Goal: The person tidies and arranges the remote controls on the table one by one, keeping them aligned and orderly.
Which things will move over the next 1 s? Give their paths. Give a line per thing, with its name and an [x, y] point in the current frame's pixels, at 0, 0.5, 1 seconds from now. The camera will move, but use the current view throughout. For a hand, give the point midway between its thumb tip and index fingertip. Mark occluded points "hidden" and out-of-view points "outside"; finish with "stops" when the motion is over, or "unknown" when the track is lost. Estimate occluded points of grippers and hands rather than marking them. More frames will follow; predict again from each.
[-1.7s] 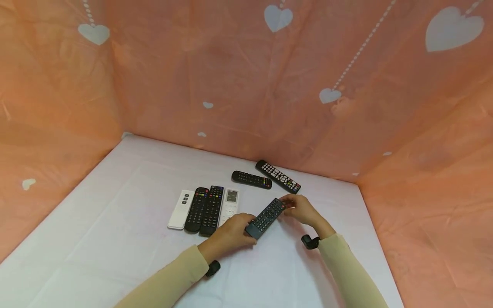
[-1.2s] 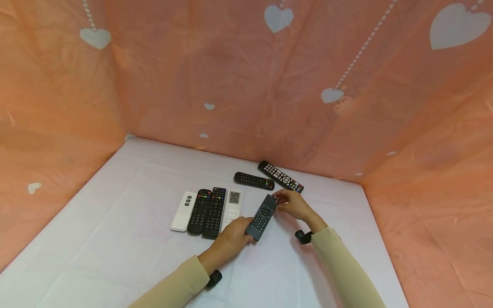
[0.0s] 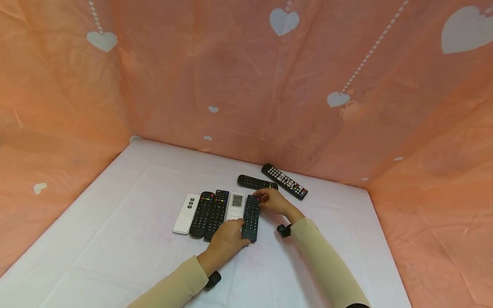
left hand: [244, 235] [244, 233] [243, 215]
right hand: [254, 201] [252, 201] [269, 198]

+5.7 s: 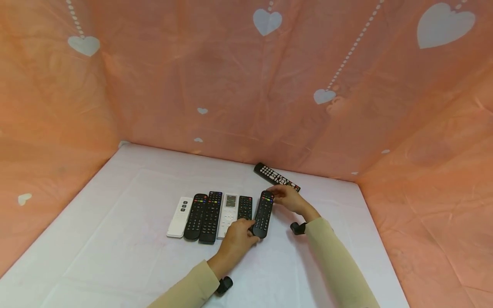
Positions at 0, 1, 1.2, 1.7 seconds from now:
right hand: [267, 196] [258, 202] stops

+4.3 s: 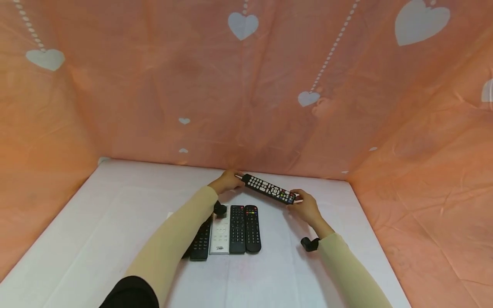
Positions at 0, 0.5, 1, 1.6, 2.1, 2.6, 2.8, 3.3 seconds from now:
long black remote control with white buttons: [269, 189] [267, 195] [267, 201] [269, 215] [269, 223] stops
left hand: [242, 180] [241, 187] [244, 207] [251, 232] [260, 250] [261, 251] [263, 248] [264, 247]
right hand: [286, 199] [289, 203] [288, 199] [280, 193] [269, 195] [263, 198] stops

